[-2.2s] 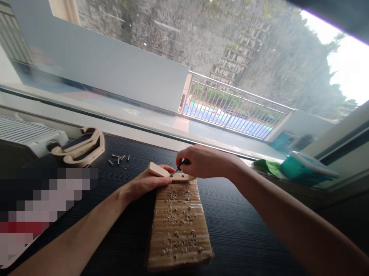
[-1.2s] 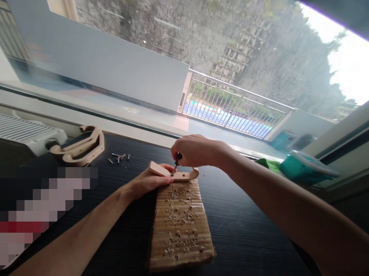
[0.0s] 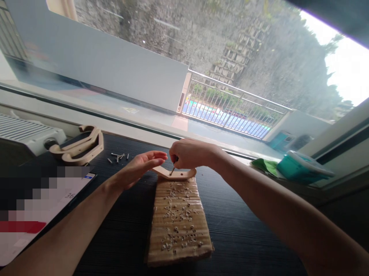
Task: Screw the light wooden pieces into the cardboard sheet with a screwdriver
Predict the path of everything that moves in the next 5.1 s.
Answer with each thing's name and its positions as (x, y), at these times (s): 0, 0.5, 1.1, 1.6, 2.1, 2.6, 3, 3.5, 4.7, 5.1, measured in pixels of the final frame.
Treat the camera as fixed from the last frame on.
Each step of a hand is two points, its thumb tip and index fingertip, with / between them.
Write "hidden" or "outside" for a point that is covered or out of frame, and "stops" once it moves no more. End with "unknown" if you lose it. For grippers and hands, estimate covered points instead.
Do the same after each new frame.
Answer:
left hand: (165, 161)/(167, 157) (163, 177)/(167, 179) stops

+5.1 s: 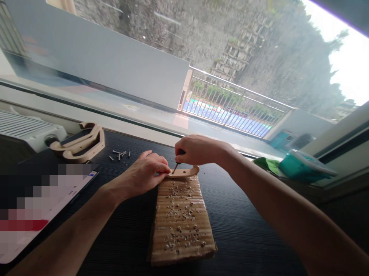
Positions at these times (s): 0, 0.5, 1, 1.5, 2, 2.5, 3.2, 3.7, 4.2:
right hand: (180, 159)/(181, 162) (181, 159)/(177, 160) (181, 158)/(177, 155) (179, 157)/(181, 159) (180, 159)/(179, 160) (181, 158)/(177, 157) (180, 159)/(176, 155) (178, 156)/(179, 158) (180, 155)/(178, 157)

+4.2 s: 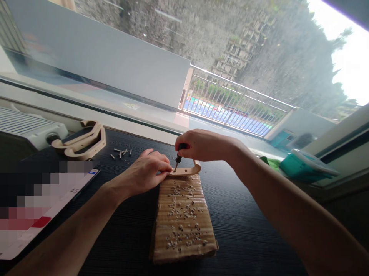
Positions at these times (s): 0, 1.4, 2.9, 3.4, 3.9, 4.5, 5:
left hand: (168, 173)/(171, 176) (167, 171)/(169, 167) stops

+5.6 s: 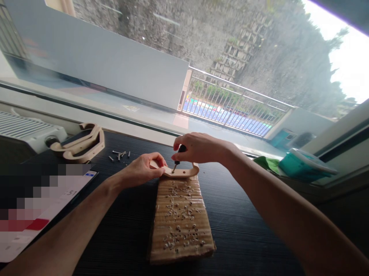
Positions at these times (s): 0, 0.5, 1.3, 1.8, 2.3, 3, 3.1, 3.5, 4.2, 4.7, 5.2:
small black-handled screwdriver: (179, 157) (181, 168) (182, 163) (180, 164) (184, 161) (182, 164) (182, 165) (180, 165) (180, 168) (181, 166) (180, 164)
curved light wooden hook: (174, 172) (177, 179) stops
left hand: (166, 170)/(164, 169) (168, 176)/(166, 176) (167, 179)/(172, 175) (168, 179)/(171, 175) (169, 181)/(172, 177) stops
right hand: (174, 158)/(176, 154) (182, 164)/(183, 169) (186, 167)/(178, 162) (179, 165)/(182, 165) (185, 161)/(187, 162) (183, 165)/(185, 166) (182, 165)/(184, 167) (178, 164)/(183, 163) (178, 168)/(185, 167) (180, 163)/(182, 166) (183, 166)/(178, 164)

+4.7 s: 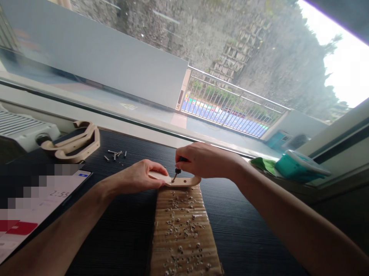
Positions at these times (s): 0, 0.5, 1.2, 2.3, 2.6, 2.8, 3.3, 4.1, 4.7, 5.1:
right hand: (178, 165)/(180, 168) (181, 167)/(176, 165) (179, 167)/(176, 164) (184, 169)/(180, 170) (182, 171)/(185, 170) (186, 172)/(180, 168) (180, 169)/(182, 170) (184, 171)/(178, 170) (179, 172)/(182, 171) (185, 172)/(179, 173)

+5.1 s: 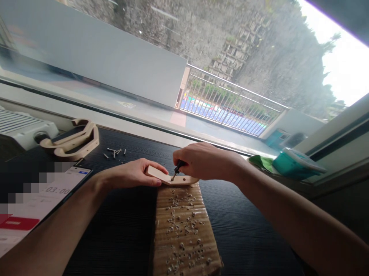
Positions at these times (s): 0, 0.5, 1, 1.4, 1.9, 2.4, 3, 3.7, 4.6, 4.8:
left hand: (164, 183)/(168, 175) (164, 185)/(169, 176) (163, 184)/(168, 175) (164, 185)/(168, 176) (166, 183)/(168, 177) (165, 183)/(167, 177) (166, 184)/(168, 178) (165, 184)/(168, 177) (170, 182)/(172, 167) (168, 178)/(167, 165)
right hand: (185, 168)/(179, 169) (182, 170)/(180, 166) (177, 165)/(180, 168) (183, 167)/(179, 167) (180, 168)/(180, 170) (184, 166)/(178, 170) (182, 167)/(178, 167) (185, 172)/(179, 169) (192, 166)/(182, 168) (188, 167)/(182, 171)

